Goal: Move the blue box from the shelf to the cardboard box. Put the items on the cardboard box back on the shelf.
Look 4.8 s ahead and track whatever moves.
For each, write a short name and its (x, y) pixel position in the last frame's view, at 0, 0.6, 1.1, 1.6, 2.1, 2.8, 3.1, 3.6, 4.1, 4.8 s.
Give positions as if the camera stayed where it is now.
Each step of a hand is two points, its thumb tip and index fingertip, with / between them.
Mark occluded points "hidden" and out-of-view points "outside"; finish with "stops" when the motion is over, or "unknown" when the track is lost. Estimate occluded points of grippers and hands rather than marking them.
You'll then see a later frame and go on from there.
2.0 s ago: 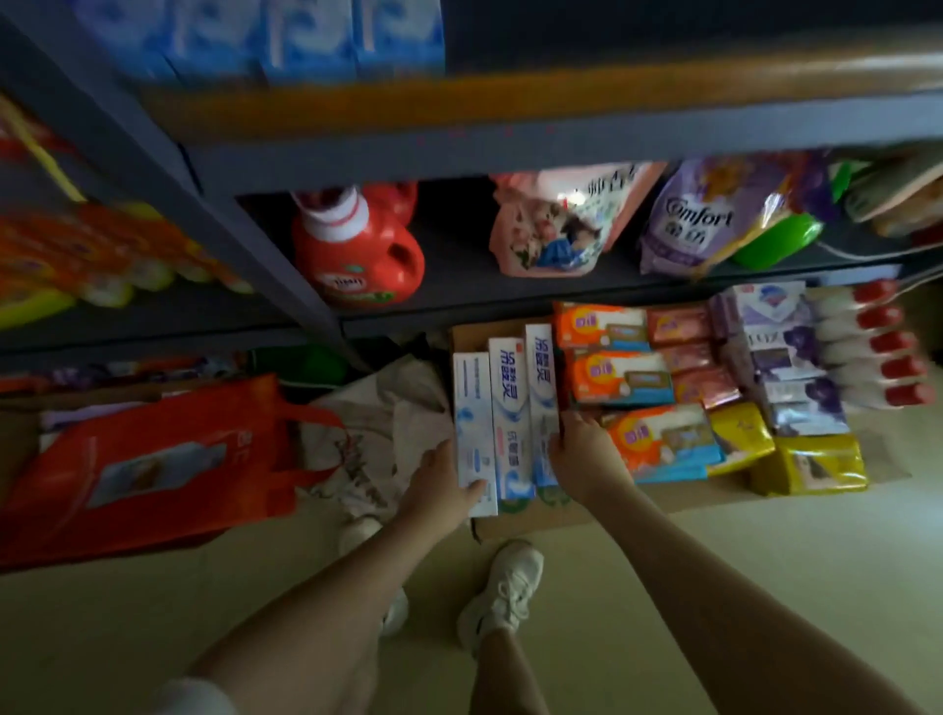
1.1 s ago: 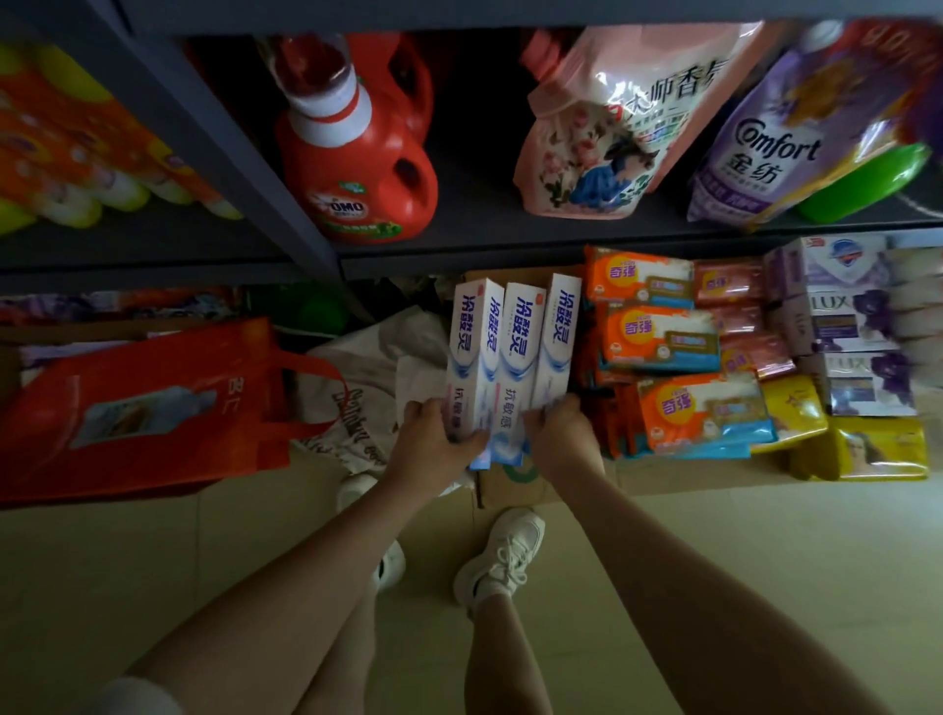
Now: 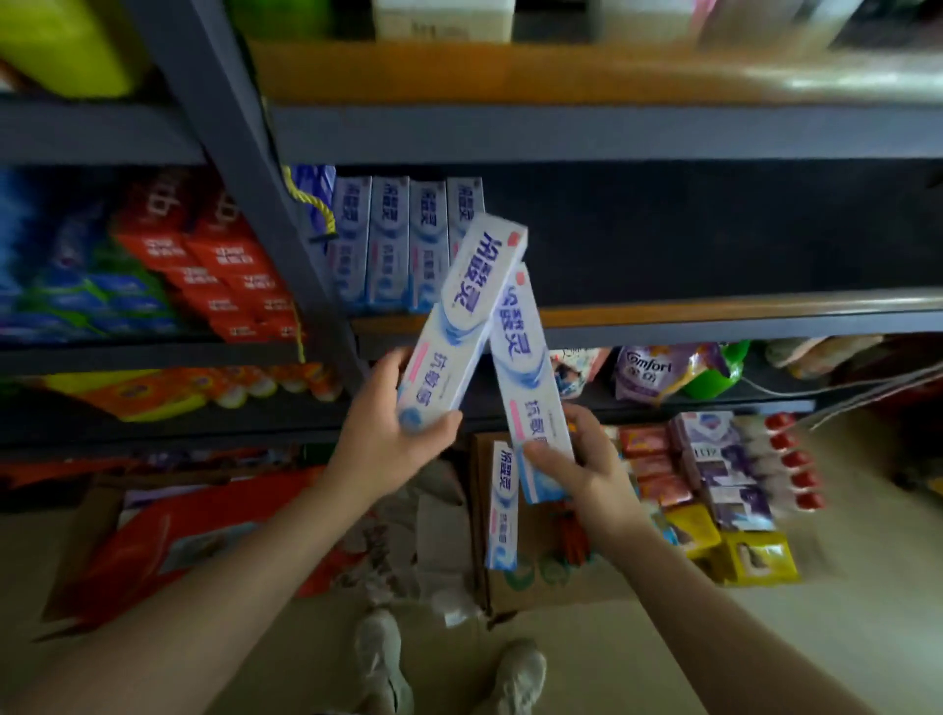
white and blue toothpaste box: (463, 321) (406, 243) (391, 235) stops
white and blue toothpaste box: (528, 383) (460, 238) (433, 237) stops
white and blue toothpaste box: (502, 504) (502, 504) (502, 504) (502, 504) (504, 500) (537, 443) (526, 304) (476, 236) (476, 239) (475, 253)
left hand: (463, 418)/(435, 361) (423, 281)/(404, 244) (381, 321)/(392, 285) (451, 442)/(463, 431) (442, 533)/(452, 532) (535, 450)/(503, 402) (453, 327)/(454, 298) (406, 306)/(423, 260) (393, 314)/(408, 280) (496, 453)/(506, 451)
right hand: (521, 445)/(535, 414) (462, 256)/(473, 261) (440, 295)/(443, 247) (516, 421)/(519, 413) (485, 538)/(518, 525) (560, 488)/(557, 444) (535, 329)/(542, 314) (483, 301)/(493, 238) (484, 287)/(496, 250) (609, 444)/(600, 430)

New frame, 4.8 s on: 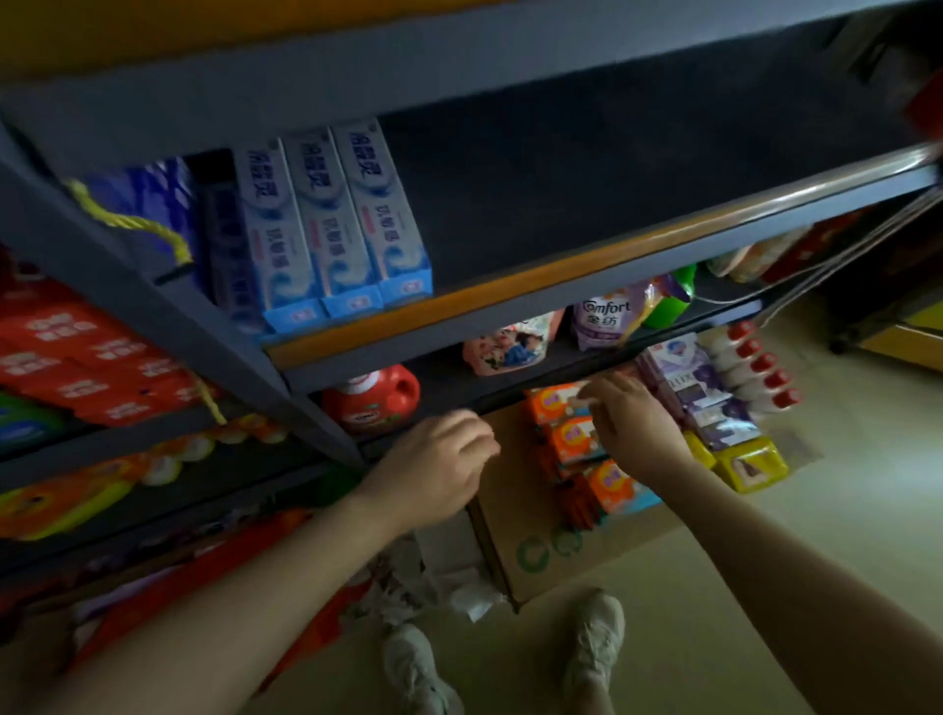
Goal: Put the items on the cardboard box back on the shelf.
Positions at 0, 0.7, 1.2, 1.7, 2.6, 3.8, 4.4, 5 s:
orange and blue soap pack: (619, 485) (619, 483) (656, 426) (680, 422) (485, 113) (432, 178) stops
orange and blue soap pack: (578, 438) (578, 438) (586, 435) (618, 442) (460, 219) (465, 145) (430, 125) (430, 125)
left hand: (479, 459)/(490, 451) (557, 465)/(540, 453) (589, 431)/(568, 433) (606, 446)/(578, 427) (464, 226)/(392, 162) (416, 263)/(393, 234) (420, 262)/(394, 232) (523, 369)/(527, 355)
right hand: (594, 407)/(580, 395) (634, 499)/(612, 445) (652, 456)/(656, 423) (686, 439)/(675, 415) (489, 128)/(490, 62) (474, 139)/(474, 92) (448, 108)/(452, 44) (585, 351)/(575, 343)

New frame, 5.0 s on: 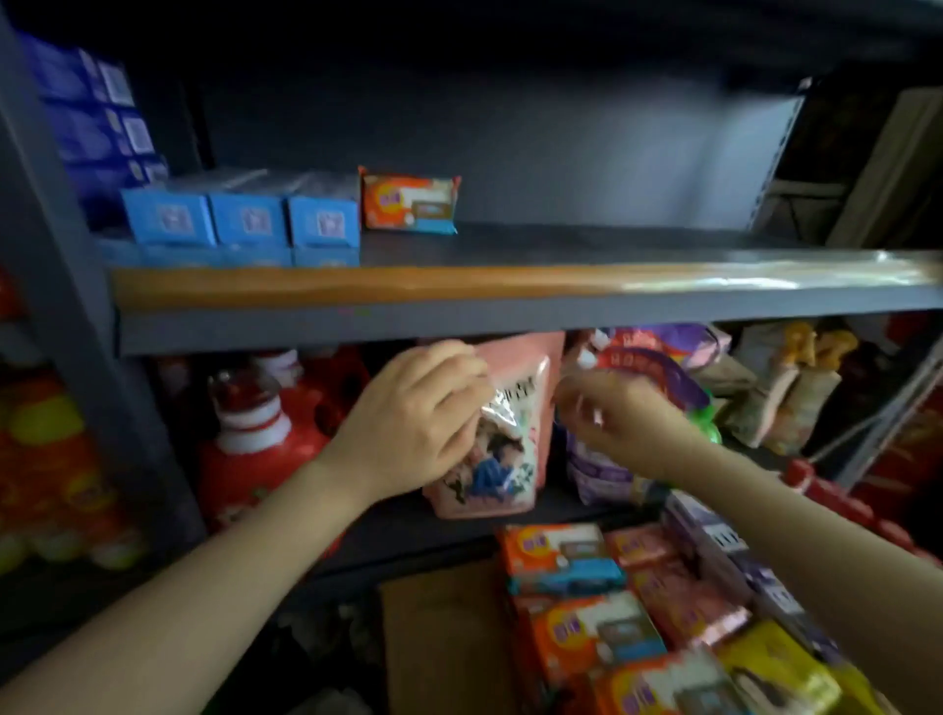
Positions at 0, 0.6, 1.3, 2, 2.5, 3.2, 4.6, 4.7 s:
orange and blue soap pack: (560, 554) (579, 506) (667, 411) (495, 117) (403, 129) (403, 129) hidden hidden
orange and blue soap pack: hidden (561, 575) (532, 565) (376, 96) (348, 118) (454, 218) (426, 217) (426, 217)
left hand: (471, 398)/(479, 381) (514, 559)/(490, 519) (521, 552)/(508, 526) (363, 120)/(321, 7) (322, 101)/(291, 35) (335, 207)/(327, 207) (498, 549)/(495, 544) (511, 585)/(507, 578)
right hand: (568, 411)/(554, 403) (590, 542)/(589, 466) (662, 405)/(622, 421) (484, 175)/(502, 118) (440, 112)/(436, 120) (459, 210)/(459, 173) (596, 562)/(577, 546) (601, 619)/(575, 579)

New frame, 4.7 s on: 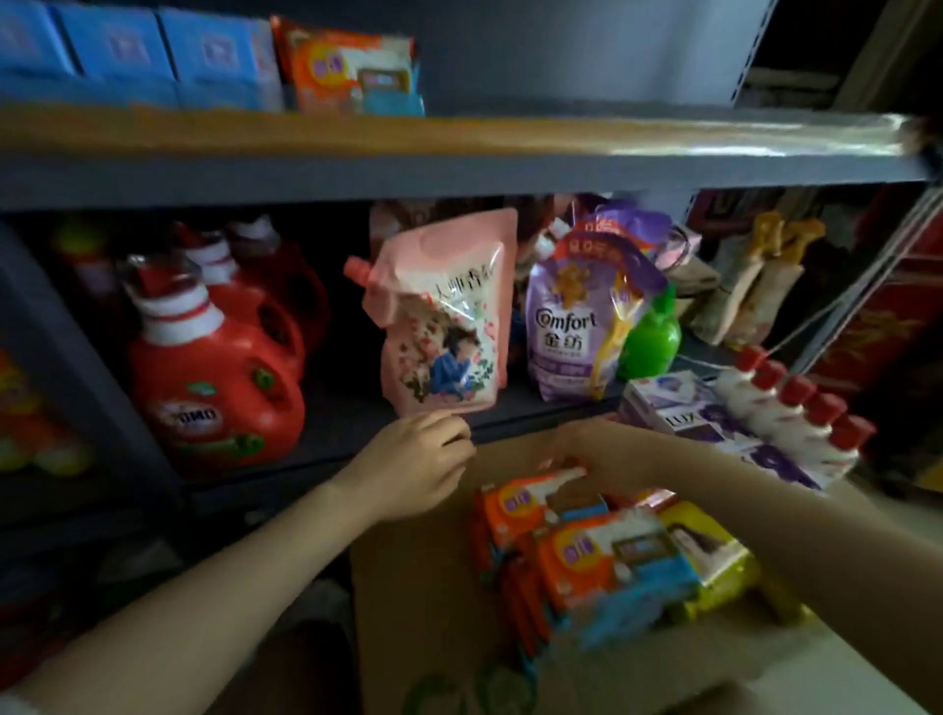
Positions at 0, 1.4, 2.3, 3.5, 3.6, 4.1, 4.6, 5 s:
orange and blue soap pack: (539, 503) (538, 302) (412, 81) outside outside hidden hidden hidden
orange and blue soap pack: (614, 560) (494, 406) outside (375, 81) (363, 79) (343, 31) stops
left hand: (463, 466)/(462, 462) (480, 438)/(484, 364) outside (271, 41)/outside (249, 44)/(230, 29) (149, 27)/outside (144, 41)/(130, 2) (350, 231)/(361, 215)
right hand: (551, 493)/(529, 462) (557, 318)/(559, 281) (383, 72)/(388, 42) (384, 88)/(400, 33) (370, 83)/(389, 36) (200, 41)/outside (219, 43)/outside (433, 197)/(426, 199)

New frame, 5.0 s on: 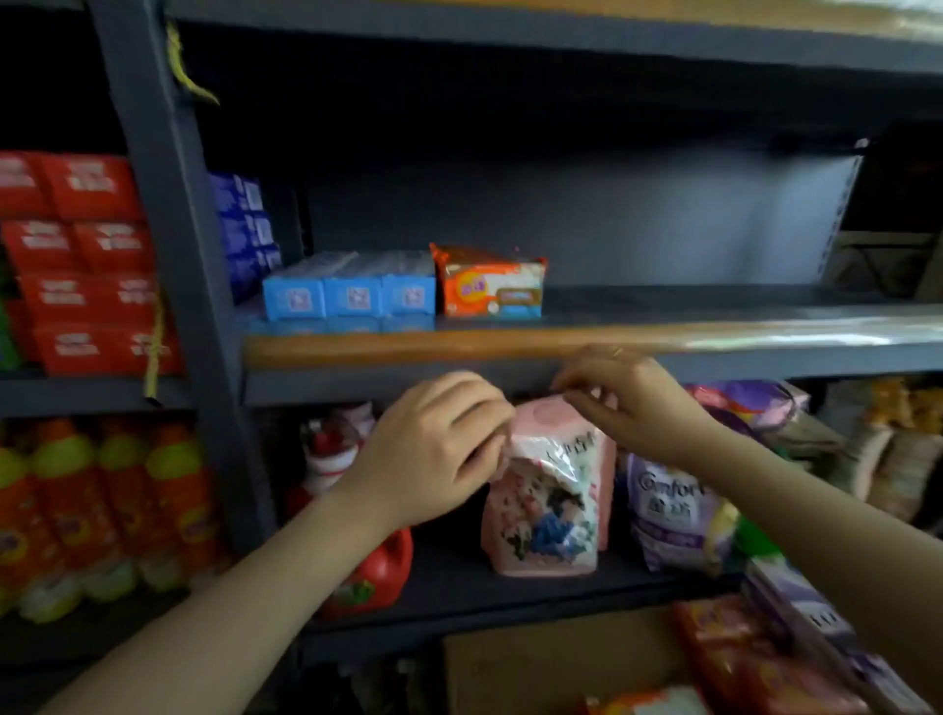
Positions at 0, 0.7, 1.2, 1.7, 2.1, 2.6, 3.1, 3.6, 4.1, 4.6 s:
orange and blue soap pack: outside outside (640, 679) (618, 440) (559, 234) (493, 249) (447, 291) (447, 291) hidden hidden
orange and blue soap pack: (648, 703) (648, 703) outside (639, 608) (484, 326) (459, 284) (515, 265) (500, 297) (505, 303) (505, 303)
left hand: (496, 425)/(502, 408) outside outside (597, 569)/(581, 519) (446, 309)/(428, 264) (427, 272)/(414, 224) (453, 253)/(452, 224) (435, 283)/(427, 256) (543, 449)/(551, 431) (589, 701)/(595, 676)
right hand: (560, 393)/(550, 390) outside/(646, 688) (654, 689)/(633, 634) (628, 467)/(634, 414) (570, 258)/(587, 208) (510, 241)/(508, 235) (517, 265)/(517, 224) (498, 290)/(510, 252) (628, 429)/(621, 413) outside

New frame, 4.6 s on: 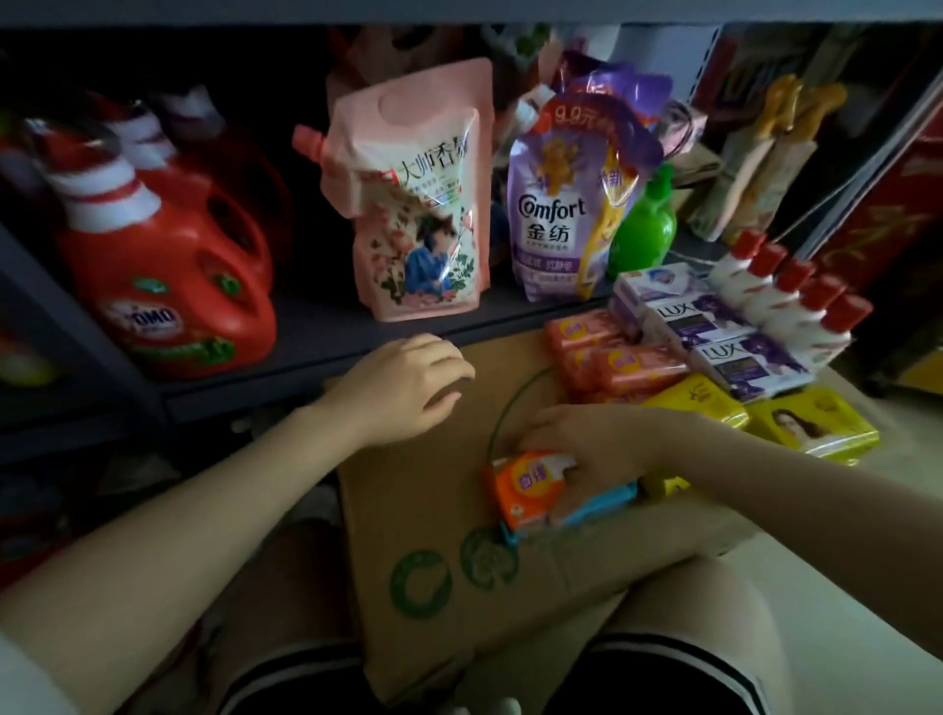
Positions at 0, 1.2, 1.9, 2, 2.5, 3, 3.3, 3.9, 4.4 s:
orange and blue soap pack: (561, 486) outside outside outside outside outside stops
left hand: (455, 398)/(464, 382) outside outside outside outside outside outside (337, 113)/(351, 106) (606, 341)/(597, 328)
right hand: (551, 485)/(521, 450) outside outside outside outside outside outside (440, 24)/(422, 33) (725, 312)/(702, 304)

